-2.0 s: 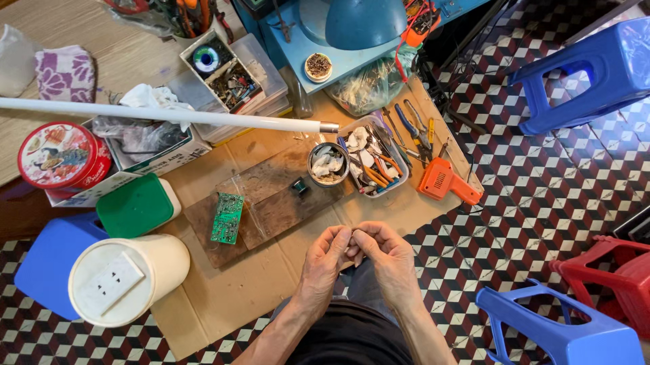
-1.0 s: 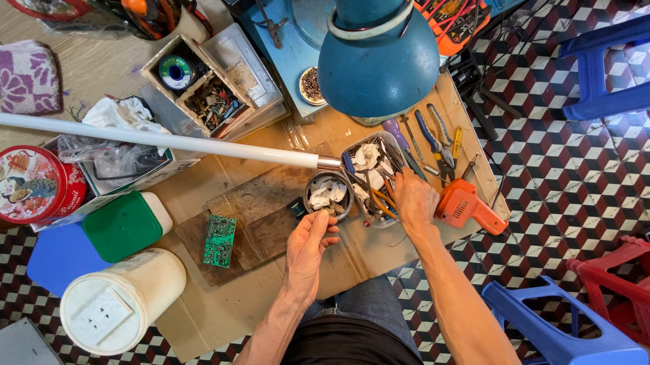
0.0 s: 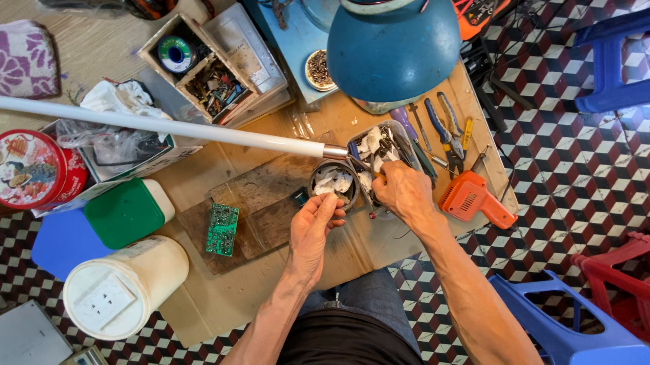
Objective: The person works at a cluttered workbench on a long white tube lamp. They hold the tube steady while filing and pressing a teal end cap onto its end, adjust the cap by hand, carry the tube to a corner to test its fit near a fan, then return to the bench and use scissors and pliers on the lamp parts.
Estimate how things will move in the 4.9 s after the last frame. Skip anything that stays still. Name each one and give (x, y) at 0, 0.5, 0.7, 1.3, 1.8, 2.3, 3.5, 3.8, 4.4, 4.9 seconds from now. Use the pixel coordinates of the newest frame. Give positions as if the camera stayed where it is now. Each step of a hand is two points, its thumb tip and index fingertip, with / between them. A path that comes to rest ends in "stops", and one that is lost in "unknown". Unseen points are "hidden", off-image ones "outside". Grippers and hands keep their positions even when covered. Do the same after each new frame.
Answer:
orange-handled pliers: (380, 180) (409, 191) (411, 219) (404, 233) (375, 212) (378, 211) (394, 186) (392, 188) (392, 188) hidden
cup filled with hand tools: (173, 7) (173, 7) (173, 7) (173, 7) (173, 7) (173, 7) (173, 7) (173, 7) (173, 7) outside
left hand: (330, 201)/(338, 199) (342, 192)/(350, 190) (345, 191)/(354, 189) (348, 186)/(357, 184) (354, 180)/(362, 179) (349, 180)/(357, 177) (305, 218)/(313, 214) (318, 213)/(327, 210) (293, 196)/(291, 191) (278, 200)/(280, 196)
right hand: (381, 177)/(386, 175) (430, 199)/(431, 198) (439, 220)/(432, 220) (392, 222)/(383, 235) (373, 224)/(372, 219) (379, 224)/(382, 210) (398, 176)/(404, 166) (402, 177)/(411, 164) (312, 110)/(312, 95) outside

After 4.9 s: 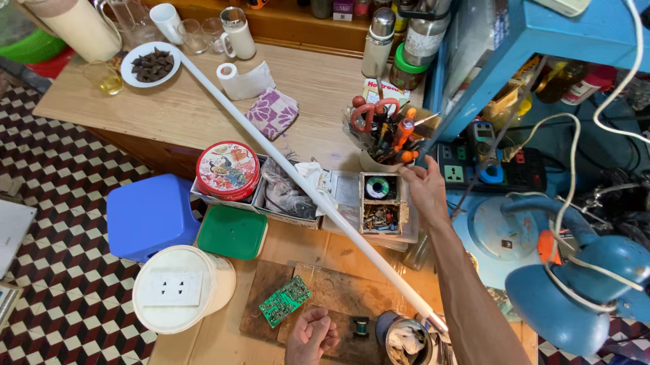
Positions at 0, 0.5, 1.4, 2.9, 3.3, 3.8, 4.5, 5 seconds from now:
slim steel scissors: hidden hidden hidden hidden (382, 143) (380, 142) (416, 270) outside
cup filled with hand tools: (384, 148) (383, 150) (350, 144) stops
left hand: (328, 311)/(327, 306) (338, 243)/(341, 240) (312, 216)/(314, 211) (308, 235)/(311, 233) (309, 243)/(312, 242) (314, 251)/(318, 250) (316, 235)/(318, 229) (401, 330)/(406, 312)
right hand: (401, 167)/(427, 153) (401, 164)/(401, 160) (287, 150)/(303, 140) (379, 152)/(378, 155) (384, 148)/(382, 152) (384, 140)/(386, 146) (442, 296)/(444, 287) outside

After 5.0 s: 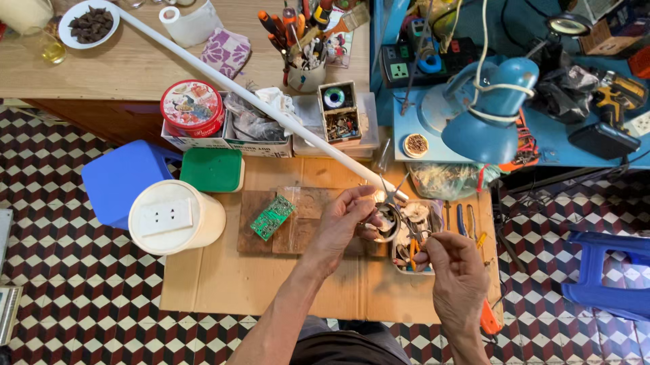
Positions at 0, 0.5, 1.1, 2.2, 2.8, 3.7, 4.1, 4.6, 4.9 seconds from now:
slim steel scissors: (408, 229) (413, 265) (402, 276) (404, 252) (401, 246) (403, 248) (404, 252) (409, 257) (407, 257)
left hand: (370, 200)/(374, 190) (403, 249)/(415, 243) (394, 255)/(405, 259) (401, 197)/(406, 186) (403, 201)/(406, 189) (406, 202)/(410, 190) (409, 205)/(412, 191) (405, 202)/(417, 202) (404, 205)/(418, 214)
right hand: (433, 245)/(435, 237) (446, 293)/(449, 284) (420, 307)/(402, 290) (392, 273)/(393, 270) (387, 271)/(396, 271) (389, 272)/(394, 271) (392, 274)/(394, 274) (401, 282)/(396, 280) (401, 284)/(395, 281)

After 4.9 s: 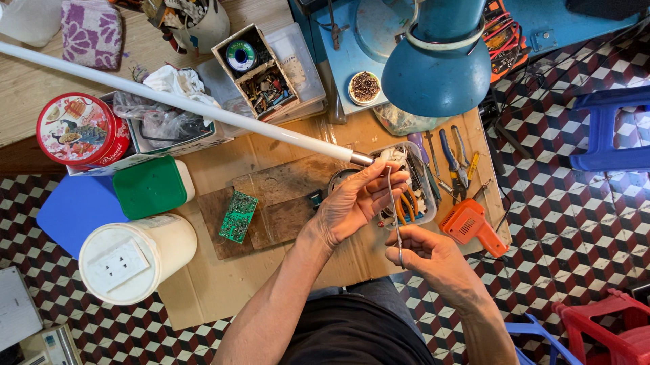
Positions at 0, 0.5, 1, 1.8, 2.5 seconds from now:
left hand: (374, 163)/(393, 167) (377, 169)/(392, 171) (376, 170)/(390, 173) (379, 171)/(392, 175) (392, 217)/(422, 228)
right hand: (393, 251)/(387, 244) (393, 255)/(390, 244) (392, 257)/(388, 247) (398, 255)/(380, 251) (417, 250)/(388, 253)

